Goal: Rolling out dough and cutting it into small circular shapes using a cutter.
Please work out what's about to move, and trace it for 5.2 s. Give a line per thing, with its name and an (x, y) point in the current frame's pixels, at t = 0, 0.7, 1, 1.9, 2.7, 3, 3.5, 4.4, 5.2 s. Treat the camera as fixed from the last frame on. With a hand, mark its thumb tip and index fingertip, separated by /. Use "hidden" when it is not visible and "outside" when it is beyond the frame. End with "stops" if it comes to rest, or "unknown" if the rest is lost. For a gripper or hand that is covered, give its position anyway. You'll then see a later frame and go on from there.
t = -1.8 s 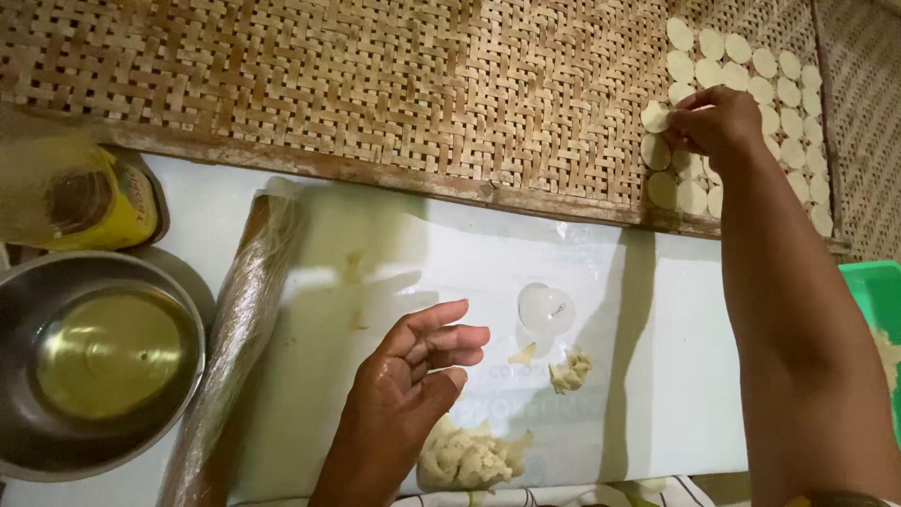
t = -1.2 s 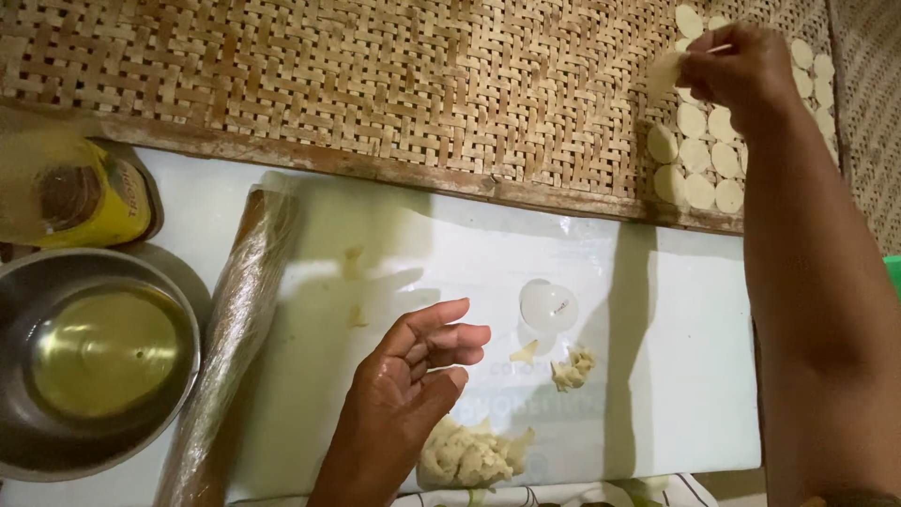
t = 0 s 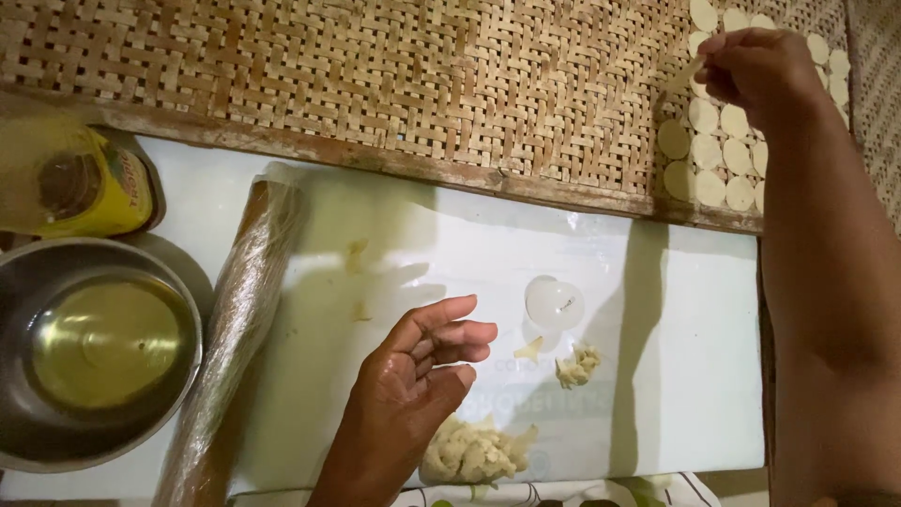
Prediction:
round dough disc: (686, 73) (655, 63) (508, 177) (465, 269) (701, 12) (664, 37) (659, 68) (649, 76) (671, 52)
left hand: (464, 387)/(476, 314) (465, 350)/(473, 277) (437, 260)/(447, 218) (440, 264)/(449, 232) (471, 288)/(473, 252) (467, 285)/(469, 248) (469, 291)/(470, 252) (465, 286)/(464, 245) (455, 245)/(459, 231)
right hand: (721, 50)/(706, 52) (675, 58)/(670, 45) (557, 175)/(537, 144) (497, 263)/(485, 269) (727, 15)/(720, 17) (680, 37)/(678, 43) (661, 74)/(659, 77) (655, 90)/(661, 87) (716, 98)/(707, 92)

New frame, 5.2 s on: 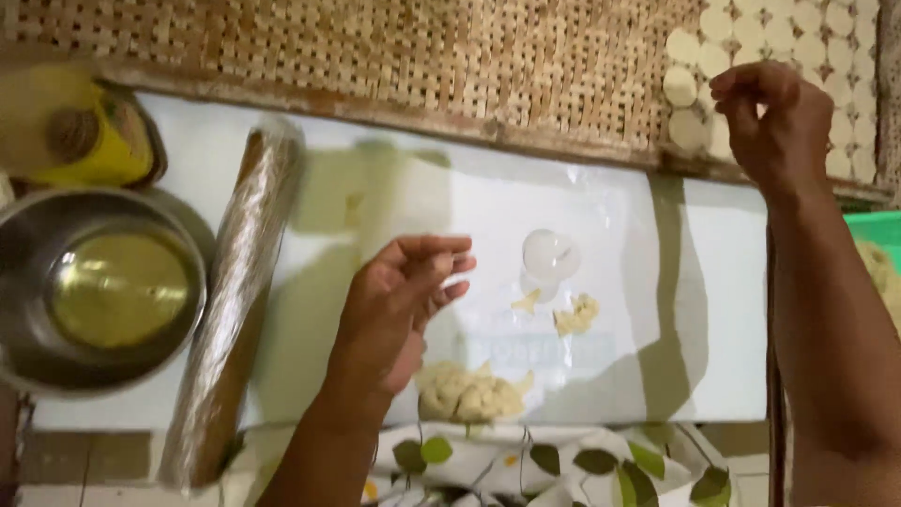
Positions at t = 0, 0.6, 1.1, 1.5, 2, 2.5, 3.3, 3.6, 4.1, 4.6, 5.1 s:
large lump of dough scraps: (470, 393) (470, 393) (485, 388) (487, 399) (493, 409) (491, 398) (487, 370) (462, 333) (422, 326) (482, 341) (484, 303)
small clump of dough scraps: (574, 315) (550, 320) (537, 354) (507, 366) hidden hidden hidden hidden hidden hidden hidden
left hand: (443, 267)/(450, 251) (429, 343)/(422, 280) (440, 382)/(451, 337) (463, 387)/(467, 328) (474, 394)/(469, 352) (465, 407)/(476, 370) (458, 325)/(464, 288) (492, 297)/(466, 260) (457, 302)/(415, 242) (499, 327)/(456, 262) (483, 327)/(472, 279)
right hand: (735, 93)/(724, 88) (557, 333)/(552, 291) (554, 363)/(543, 336) (496, 357)/(493, 346) (498, 334)/(501, 318) (316, 257)/(329, 235) (530, 312)/(520, 294) (487, 305)/(477, 294) (449, 352)/(442, 336) (523, 329)/(511, 287) (570, 311)/(573, 244)

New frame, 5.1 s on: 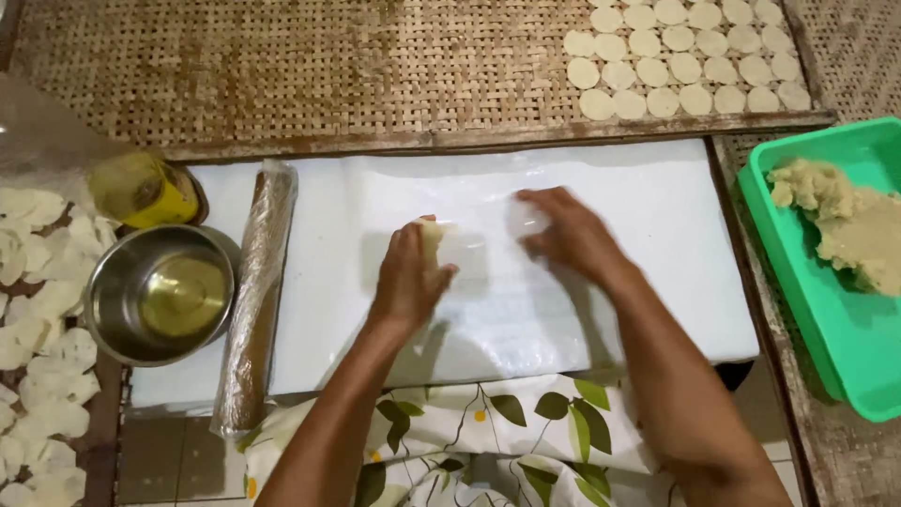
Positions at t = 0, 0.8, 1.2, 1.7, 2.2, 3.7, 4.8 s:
large lump of dough scraps: (432, 238) hidden hidden (404, 255) hidden (495, 215) (464, 216)
translucent round plastic cutter: (527, 218) (659, 176) stops
left hand: (454, 274)/(436, 234) (491, 294)/(487, 259) (532, 301)/(520, 271) (365, 230)/(365, 212) (342, 212)/(362, 184) (471, 240)/(469, 207) (448, 226)/(446, 198)
right hand: (528, 253)/(518, 198) (196, 264)/(179, 280) (168, 264)/(166, 260) (314, 124)/(318, 107) (367, 232)/(364, 196) (508, 208)/(502, 185) (474, 215)/(466, 171)

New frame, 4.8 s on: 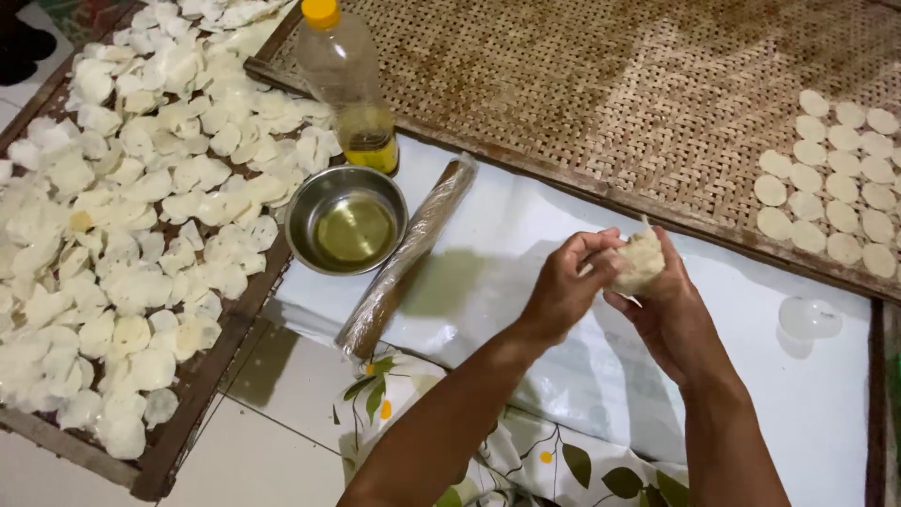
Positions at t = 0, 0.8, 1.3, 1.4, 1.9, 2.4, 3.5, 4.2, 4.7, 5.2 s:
large lump of dough scraps: (636, 261) (633, 258) (634, 278) (636, 278) (639, 280) (654, 285) (649, 247) (648, 256) (628, 267) (620, 260)
left hand: (624, 261)/(625, 240) (632, 261)/(622, 246) (638, 275)/(627, 267) (638, 278)/(629, 270) (633, 286)/(613, 248) (652, 278)/(639, 262) (651, 272)/(624, 241) (619, 248)/(614, 238) (618, 245)/(615, 246) (598, 229)/(600, 222)
right hand: (650, 262)/(645, 226) (655, 275)/(660, 240) (654, 275)/(645, 260) (657, 273)/(644, 259) (633, 291)/(655, 241) (655, 273)/(653, 257) (632, 270)/(661, 230) (665, 255)/(677, 232) (645, 257)/(637, 252) (618, 300)/(649, 230)

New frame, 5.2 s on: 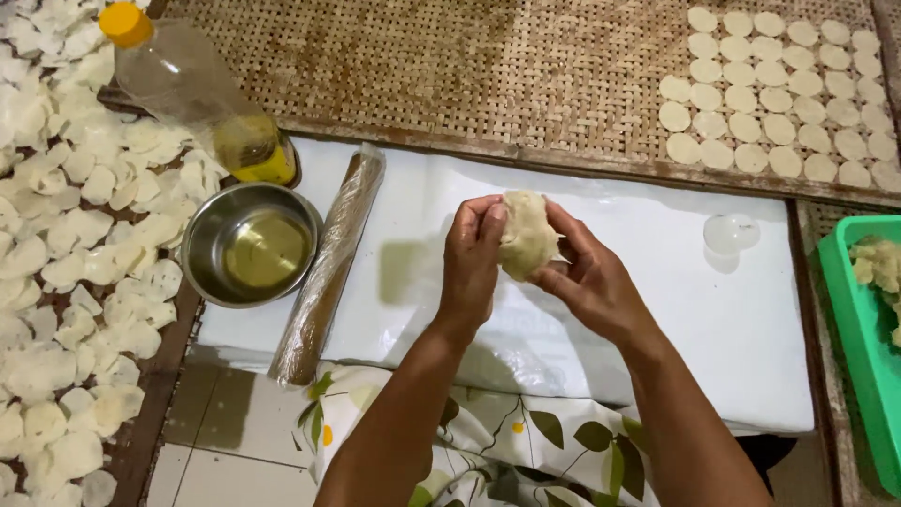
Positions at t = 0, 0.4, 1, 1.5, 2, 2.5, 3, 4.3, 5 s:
large lump of dough scraps: (525, 234) (532, 227) (551, 227) (543, 224) (513, 216) (502, 237) (517, 222) (544, 278) (572, 247)
left hand: (497, 206)/(501, 197) (502, 212)/(509, 224) (516, 214)/(506, 195) (546, 239)/(520, 207) (511, 229)/(479, 192) (480, 218)/(506, 221) (507, 223)/(494, 191) (526, 267)/(542, 242) (565, 257)/(560, 220)
right hand: (529, 276)/(546, 198) (532, 257)/(543, 212) (563, 253)/(545, 205) (549, 243)/(554, 216) (553, 227)/(553, 208) (498, 265)/(516, 221) (564, 233)/(556, 202) (547, 270)/(543, 260) (602, 227)/(594, 213)

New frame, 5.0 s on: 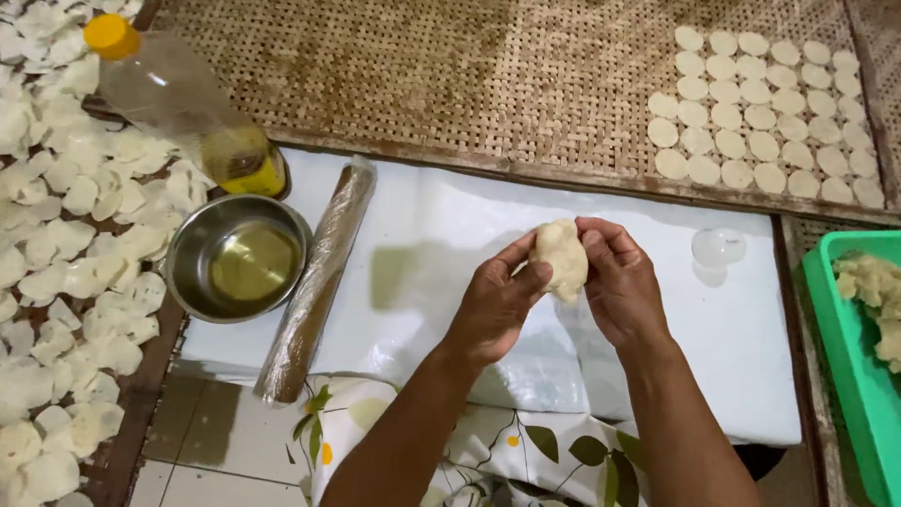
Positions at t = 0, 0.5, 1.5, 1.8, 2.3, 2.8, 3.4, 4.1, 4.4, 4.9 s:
large lump of dough scraps: (560, 258) (545, 243) (544, 228) (558, 209) (534, 213) (515, 220) (531, 240) (536, 256) (526, 270) (522, 260)
left hand: (553, 269)/(547, 231) (525, 239)/(523, 249) (528, 227)/(531, 220) (531, 231)/(524, 210) (499, 225)/(502, 197) (520, 226)/(507, 214) (544, 253)/(526, 237) (529, 248)/(530, 249) (519, 241)/(527, 256) (507, 238)/(519, 251)
right hand: (589, 237)/(582, 223) (569, 246)/(576, 209) (528, 258)/(559, 206) (546, 248)/(584, 187) (532, 247)/(561, 198) (544, 257)/(555, 210) (550, 256)/(553, 235) (537, 270)/(549, 263) (546, 254)/(542, 248) (536, 274)/(540, 241)

